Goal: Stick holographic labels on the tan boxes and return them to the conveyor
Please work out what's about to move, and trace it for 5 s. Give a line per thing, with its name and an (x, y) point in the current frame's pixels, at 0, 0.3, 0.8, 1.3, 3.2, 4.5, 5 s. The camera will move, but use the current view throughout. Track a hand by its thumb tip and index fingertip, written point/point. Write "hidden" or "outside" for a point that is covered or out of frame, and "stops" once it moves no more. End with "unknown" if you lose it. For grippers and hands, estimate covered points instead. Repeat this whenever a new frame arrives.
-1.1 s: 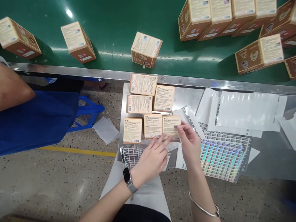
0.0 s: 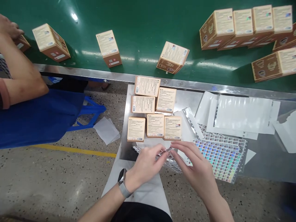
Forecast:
holographic label sheet: (166, 159) (162, 157) (143, 159) (143, 159) (96, 160) (127, 123) (112, 158)
left hand: (167, 153)/(166, 161) (162, 148)/(162, 156) (157, 152)/(156, 158) (156, 151)/(156, 157) (90, 126)/(89, 136) (131, 91)/(129, 99) (85, 112)/(96, 109)
right hand: (174, 153)/(170, 149) (172, 149)/(170, 150) (162, 123)/(164, 126) (161, 123)/(163, 127) (133, 103)/(141, 102) (149, 106)/(152, 111) (128, 151)/(135, 140)

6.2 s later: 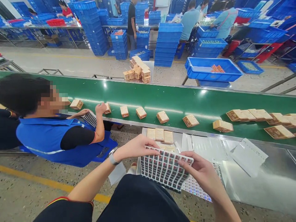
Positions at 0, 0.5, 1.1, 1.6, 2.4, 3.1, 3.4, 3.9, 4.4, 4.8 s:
holographic label sheet: (164, 168) (163, 178) (160, 177) (147, 176) (136, 171) (141, 170) (160, 161) (171, 155) (165, 162) (165, 161)
left hand: (159, 154)/(159, 154) (169, 161)/(168, 163) (163, 169)/(162, 172) (151, 168)/(150, 171) (152, 175)/(150, 177) (153, 172)/(151, 174) (161, 158)/(161, 161) (170, 152)/(171, 154) stops
right hand: (178, 159)/(177, 158) (173, 164)/(170, 164) (172, 168)/(169, 168) (161, 162)/(160, 164) (157, 153)/(157, 156) (159, 152)/(162, 155) (165, 158)/(163, 156) (176, 150)/(174, 150) (175, 137)/(175, 139) (175, 137)/(175, 139)

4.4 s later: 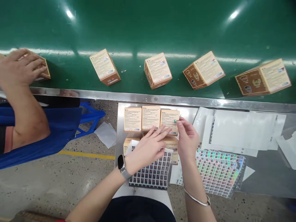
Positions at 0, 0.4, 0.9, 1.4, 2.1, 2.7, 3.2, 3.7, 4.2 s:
holographic label sheet: (153, 171) (153, 169) (153, 169) (157, 165) (143, 165) (139, 169) (137, 169) (141, 157) (130, 154)
left hand: (164, 149)/(162, 153) (163, 150)/(162, 154) (163, 149)/(162, 154) (163, 150)/(163, 146) (149, 147)/(147, 152) (147, 152)/(144, 156) (144, 150)/(143, 156) (144, 142)/(145, 144) (134, 140)/(133, 148)
right hand: (178, 122)/(177, 123) (177, 121)/(176, 123) (176, 118)/(184, 122) (168, 150)/(163, 144) (165, 126)/(166, 127) (157, 118)/(159, 121) (154, 115)/(161, 120) (147, 142)/(148, 143) (143, 140)/(139, 141)

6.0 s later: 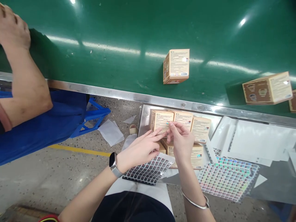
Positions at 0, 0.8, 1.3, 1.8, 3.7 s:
holographic label sheet: (148, 169) (165, 163) (154, 131) (111, 153) (105, 122)
group of three tan boxes: (183, 123) (177, 123) (152, 89) (267, 82) (267, 82)
left hand: (158, 152)/(155, 157) (159, 145)/(157, 151) (137, 110)/(133, 114) (117, 141)/(126, 133) (98, 102)/(99, 109)
right hand: (169, 122)/(170, 124) (202, 126)/(208, 123) (179, 97)/(178, 94) (215, 140)/(207, 132) (120, 121)/(122, 121)

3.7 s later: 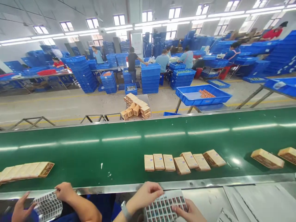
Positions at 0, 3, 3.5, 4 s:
row of seven tan boxes: (139, 103) (148, 100) (153, 99) (223, 211)
left hand: (165, 195)/(162, 199) (134, 86)/(133, 88) unknown
right hand: (172, 205)/(170, 208) (151, 112)/(160, 113) (171, 127)/(181, 124) outside

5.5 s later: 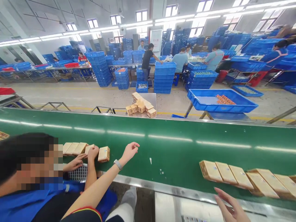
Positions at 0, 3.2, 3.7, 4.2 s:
row of six tan boxes: (144, 104) (164, 101) (207, 177) outside
left hand: (139, 146)/(139, 147) (160, 90)/(156, 91) unknown

